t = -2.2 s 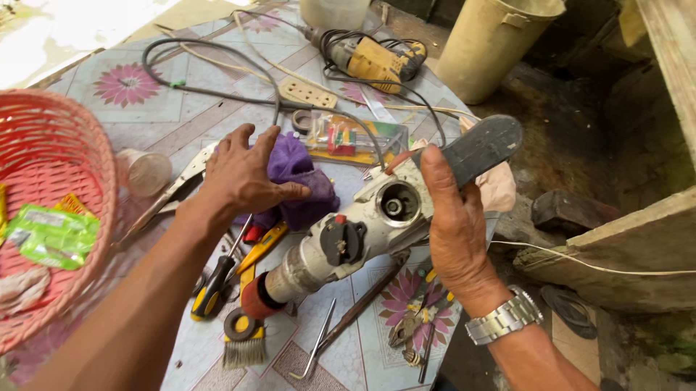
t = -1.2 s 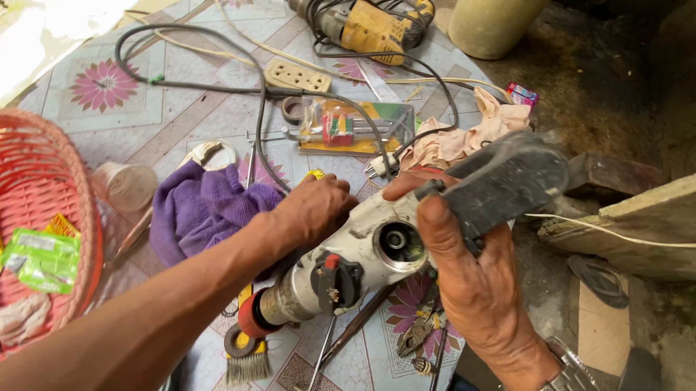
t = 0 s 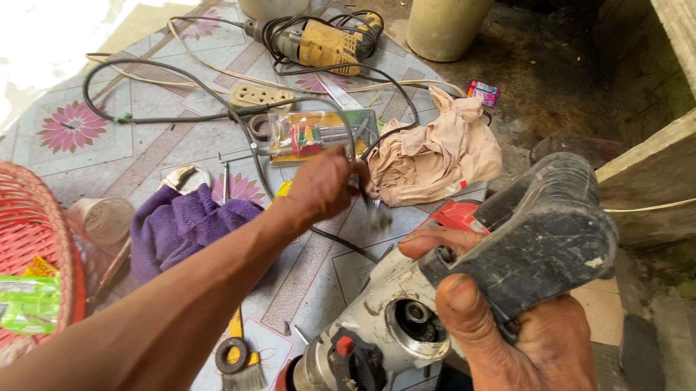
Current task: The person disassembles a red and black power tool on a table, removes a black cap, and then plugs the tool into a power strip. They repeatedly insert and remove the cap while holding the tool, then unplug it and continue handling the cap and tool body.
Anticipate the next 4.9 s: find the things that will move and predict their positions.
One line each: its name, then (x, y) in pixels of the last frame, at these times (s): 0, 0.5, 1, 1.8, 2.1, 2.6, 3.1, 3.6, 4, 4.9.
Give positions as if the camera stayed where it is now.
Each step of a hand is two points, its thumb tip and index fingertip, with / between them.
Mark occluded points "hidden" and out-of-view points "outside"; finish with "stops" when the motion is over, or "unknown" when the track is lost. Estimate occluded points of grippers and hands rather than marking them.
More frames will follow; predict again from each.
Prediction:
red and black rotary hammer: (419, 320) (412, 305) (398, 241) (410, 248) (402, 245) (385, 240) (388, 235) (388, 235) (390, 232) (390, 227)
black power cord with plug: (375, 214) (319, 171) (218, 54) (311, 125) (262, 88) (258, 111) (269, 115) (268, 119) stops
left hand: (354, 188)/(363, 183) (337, 131)/(345, 127) (228, 12)/(224, 13) (280, 50)/(275, 42) (238, 53)/(230, 48) (239, 78)/(233, 78) (255, 83)/(249, 81) (251, 92)/(250, 93) (248, 94)/(248, 93) (260, 98)/(262, 96)
right hand: (451, 278)/(436, 255) (454, 232)/(424, 236) (429, 170)/(404, 180) (502, 172)/(473, 164) (507, 163)/(460, 170) (478, 148)/(457, 169) (461, 138)/(470, 171) (461, 132)/(472, 168) (459, 136)/(461, 168) (462, 130)/(462, 162)

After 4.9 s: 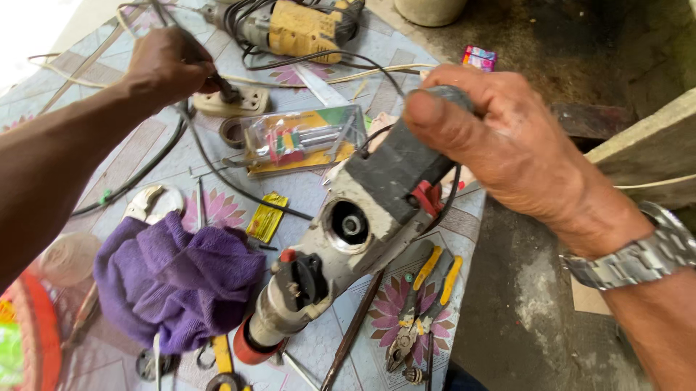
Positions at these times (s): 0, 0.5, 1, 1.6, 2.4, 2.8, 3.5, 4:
red and black rotary hammer: (350, 230) (345, 219) (362, 224) (367, 214) (370, 211) (349, 223) (336, 239) (369, 215)
left hand: (220, 64)/(221, 62) (223, 62)/(219, 62) (173, 173)/(202, 172) (145, 259)/(183, 264) (150, 223)/(170, 225) (206, 55)/(197, 67) (226, 61)/(223, 71) (157, 71)/(194, 97)
right hand: (432, 117)/(439, 148) (443, 110)/(438, 133) (439, 230)/(411, 201) (440, 231)/(415, 204) (438, 236)/(417, 211) (427, 239)/(404, 205) (422, 232)/(404, 213) (440, 218)/(419, 198)

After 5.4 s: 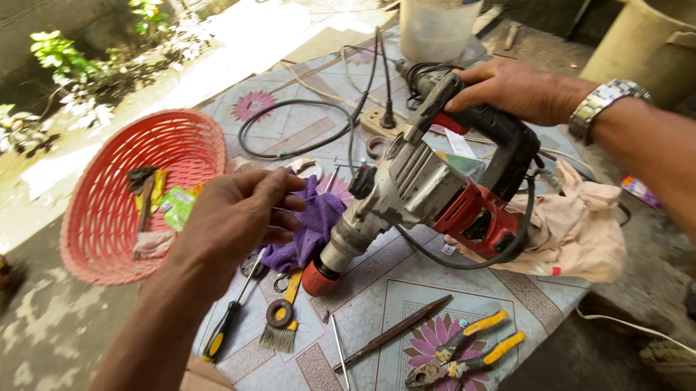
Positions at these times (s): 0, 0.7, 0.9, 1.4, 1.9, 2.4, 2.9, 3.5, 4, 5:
red and black rotary hammer: (430, 190) (395, 183) (395, 186) (403, 191) stops
left hand: (284, 171)/(305, 192) (326, 215)/(342, 231) (341, 215)/(357, 233) (377, 316)/(398, 330) outside unknown
right hand: (455, 109)/(450, 107) (397, 115)/(396, 102) (403, 135)/(404, 111) (449, 227)/(459, 185) outside unknown

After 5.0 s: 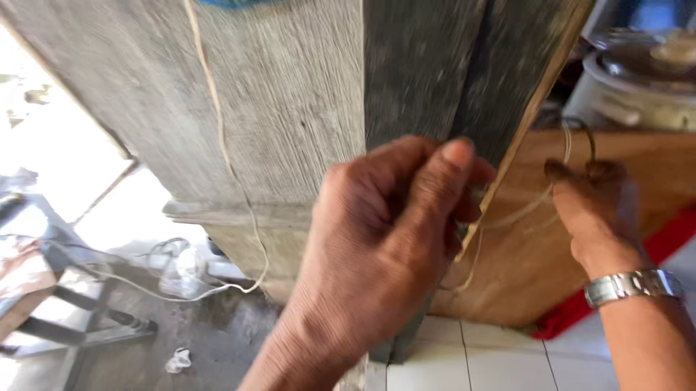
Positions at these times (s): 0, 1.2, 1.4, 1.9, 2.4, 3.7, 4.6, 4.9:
cream extension cord with plug: (568, 168) outside outside outside outside outside outside outside
left hand: (462, 155)/(488, 190) (653, 34)/(647, 77) (669, 10)/(661, 59) outside/(672, 43) outside/(675, 39) (633, 2)/(636, 54) (614, 45)/(624, 89) (599, 70)/(613, 110)
right hand: (555, 164)/(570, 166) outside outside outside outside outside outside outside

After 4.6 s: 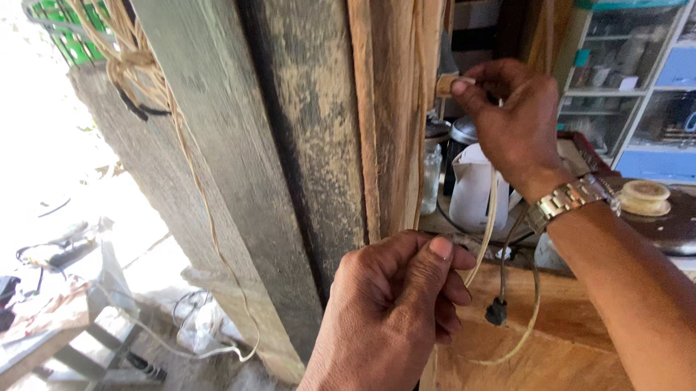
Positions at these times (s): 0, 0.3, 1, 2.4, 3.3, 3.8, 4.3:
left hand: (443, 243)/(468, 274) (437, 258)/(462, 288) (304, 284)/(329, 303) (243, 294)/(264, 310) (225, 294)/(247, 311) (202, 296)/(225, 315) (157, 328)/(181, 345)
right hand: (456, 85)/(466, 79) (449, 83)/(456, 71) (446, 257)/(437, 271) (330, 267)/(345, 276) (250, 361)/(244, 358) outside outside

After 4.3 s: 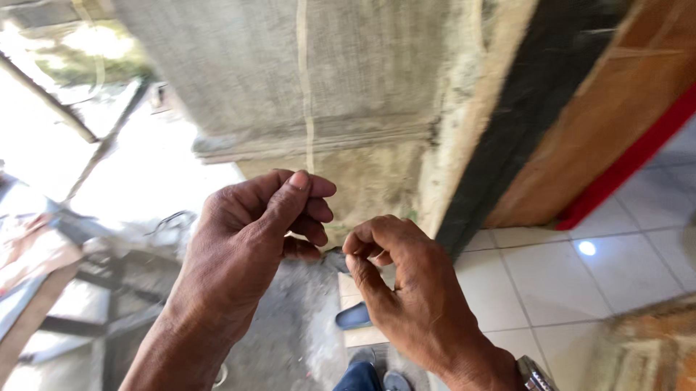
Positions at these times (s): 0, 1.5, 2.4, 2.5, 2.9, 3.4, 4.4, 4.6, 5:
left hand: (300, 179)/(330, 197) outside outside outside outside outside outside outside outside
right hand: (349, 258)/(352, 250) outside outside outside outside outside outside outside outside

